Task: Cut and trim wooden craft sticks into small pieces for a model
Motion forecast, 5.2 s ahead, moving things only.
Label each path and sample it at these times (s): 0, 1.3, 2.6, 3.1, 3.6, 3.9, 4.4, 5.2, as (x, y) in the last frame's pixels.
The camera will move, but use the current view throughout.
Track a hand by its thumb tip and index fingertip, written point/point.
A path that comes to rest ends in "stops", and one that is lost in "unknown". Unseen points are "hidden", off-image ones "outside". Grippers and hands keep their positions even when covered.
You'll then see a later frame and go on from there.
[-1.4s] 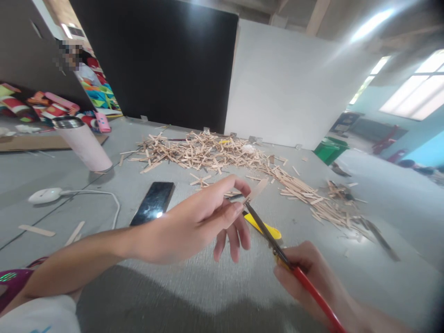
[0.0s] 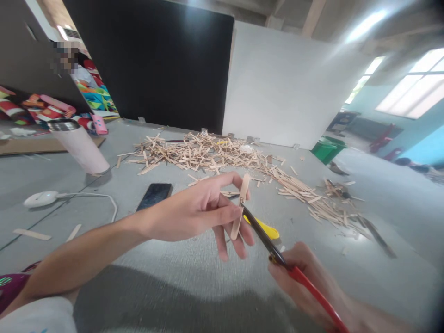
red and yellow scissors: (279, 258) (274, 245) (277, 259) (276, 258) (273, 259) (274, 260) (278, 257) (268, 254)
wooden craft stick: (241, 206) (237, 197) (240, 198) (241, 199) (234, 206) (234, 206) (230, 205) (230, 203)
left hand: (248, 206)/(245, 204) (245, 199)/(247, 198) (246, 209)/(252, 206) (244, 212)/(247, 215) (245, 195)/(242, 219) (242, 200)/(236, 222) (237, 201)/(238, 219) (241, 193)/(232, 221)
right hand: (262, 269)/(300, 288) (275, 253)/(280, 288) (276, 273)/(289, 300) (267, 276)/(297, 301) (262, 277)/(303, 300) (266, 269)/(296, 306) (272, 261)/(310, 314) (266, 261)/(291, 305)

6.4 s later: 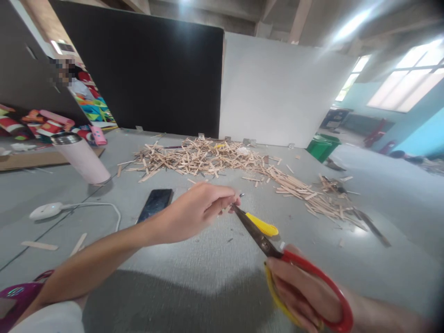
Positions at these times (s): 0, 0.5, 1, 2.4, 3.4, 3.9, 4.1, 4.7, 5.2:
red and yellow scissors: (269, 249) (267, 248) (268, 246) (269, 252) (265, 251) (262, 255) (261, 258) (260, 252) (256, 244)
wooden craft stick: (232, 202) (229, 203) (233, 199) (236, 202) (224, 206) (219, 221) (218, 225) (219, 220) (209, 226)
left hand: (235, 197)/(233, 216) (239, 193)/(234, 214) (240, 190)/(238, 208) (242, 193)/(245, 210) (230, 215)/(238, 215) (212, 229)/(212, 245) (218, 235)/(210, 250) (213, 226)/(213, 241) (210, 225)/(202, 240)
right hand: (262, 257)/(297, 306) (269, 255)/(288, 297) (263, 252)/(288, 296) (263, 255)/(280, 289) (270, 258)/(285, 296) (259, 265)/(293, 294) (257, 271)/(300, 301) (255, 257)/(272, 274) (269, 248)/(270, 249)

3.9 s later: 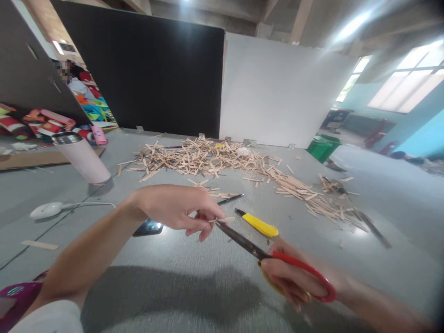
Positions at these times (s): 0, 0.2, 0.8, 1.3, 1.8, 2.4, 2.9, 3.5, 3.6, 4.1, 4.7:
red and yellow scissors: (262, 255) (261, 258) (260, 252) (256, 244) (262, 235) (268, 237) (271, 241) (269, 245) (271, 245) (269, 245) (269, 249)
wooden craft stick: (219, 221) (218, 225) (219, 220) (209, 226) (217, 213) (226, 197) (229, 196) (231, 202) (231, 202) (230, 202) (225, 211)
left hand: (212, 229)/(212, 245) (218, 235)/(210, 250) (213, 226)/(213, 241) (210, 225)/(202, 240) (233, 207)/(221, 223) (239, 191)/(230, 209) (237, 187)/(232, 200) (236, 191)/(234, 203) (236, 193)/(233, 204) (237, 194)/(231, 207) (236, 202)/(230, 215)
right hand: (258, 266)/(293, 295) (257, 272)/(300, 302) (255, 258)/(272, 275) (269, 249)/(270, 250) (277, 234)/(276, 243) (263, 241)/(290, 269) (275, 243)/(289, 280) (264, 251)/(296, 294) (265, 252)/(298, 295) (263, 250)/(301, 293) (262, 255)/(290, 274)

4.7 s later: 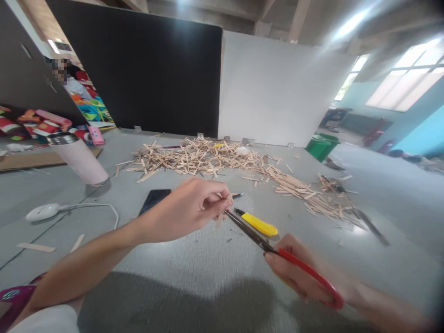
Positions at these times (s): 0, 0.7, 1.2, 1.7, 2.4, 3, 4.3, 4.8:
red and yellow scissors: (268, 249) (265, 251) (262, 256) (259, 235) (261, 236) (262, 237) stops
wooden craft stick: (223, 211) (215, 220) (214, 224) (212, 224) (209, 223) (217, 207) (215, 215) (217, 213)
left hand: (234, 202)/(229, 215) (233, 212)/(222, 230) (229, 221)/(218, 238) (231, 203)/(221, 219) (231, 218)/(225, 231) (236, 197)/(228, 210) (236, 207)/(224, 221) (236, 203)/(227, 218)
right hand: (261, 255)/(289, 274) (257, 260)/(290, 282) (252, 268)/(290, 282) (254, 235)/(280, 261) unknown

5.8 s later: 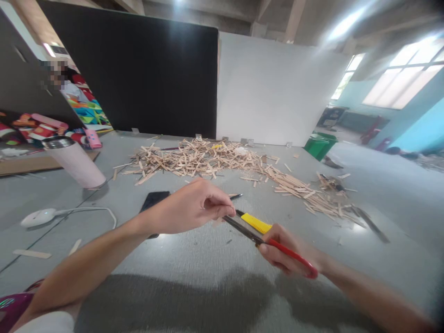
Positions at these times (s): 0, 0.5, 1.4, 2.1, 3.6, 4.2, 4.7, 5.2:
red and yellow scissors: (260, 241) (256, 232) (267, 250) (269, 250) (270, 245) (268, 239) (261, 242) (259, 228)
wooden craft stick: (219, 217) (222, 213) (227, 205) (229, 205) (226, 201) (225, 202) (225, 210) (229, 192)
left hand: (236, 211)/(234, 221) (232, 199)/(231, 211) (235, 188)/(233, 202) (234, 192)/(235, 202) (232, 198)/(234, 207) (224, 209)/(232, 216) (220, 213)/(224, 225) (226, 198)/(233, 197)
right hand: (257, 250)/(276, 266) (250, 235)/(277, 259) (270, 255)/(285, 292) (268, 259)/(297, 307) (263, 248)/(306, 301) (265, 240)/(287, 273) (255, 245)/(288, 277) (259, 225)/(272, 255)

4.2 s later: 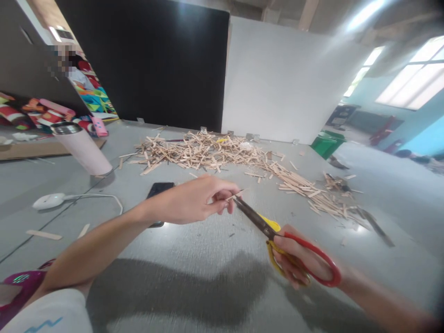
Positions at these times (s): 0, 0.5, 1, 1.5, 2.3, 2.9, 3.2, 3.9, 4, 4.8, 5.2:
red and yellow scissors: (272, 235) (265, 237) (263, 224) (275, 234) (274, 231) (278, 244) (280, 243) (292, 245) (290, 245) (295, 233) (293, 223)
wooden craft stick: (231, 196) (231, 204) (234, 186) (239, 191) (231, 176) (239, 186) (246, 187) (249, 201) (250, 201) (253, 202) (246, 189)
left hand: (230, 203)/(238, 210) (225, 207)/(229, 219) (231, 192)/(238, 191) (241, 198)/(238, 209) (236, 177)/(236, 179) (245, 199)/(251, 186) (246, 203)/(255, 192) (263, 211)/(249, 197) (263, 211)/(250, 200) (262, 211)/(254, 201) (256, 199)/(243, 199)
right hand: (270, 236)/(290, 269) (259, 240)/(291, 273) (263, 220)/(274, 250) (283, 237)/(279, 269) (281, 237)/(279, 267) (291, 254)/(285, 284) (282, 248)/(294, 288) (300, 233)/(293, 272) (302, 233)/(284, 267) (320, 214)/(291, 249) (330, 215)/(293, 241)

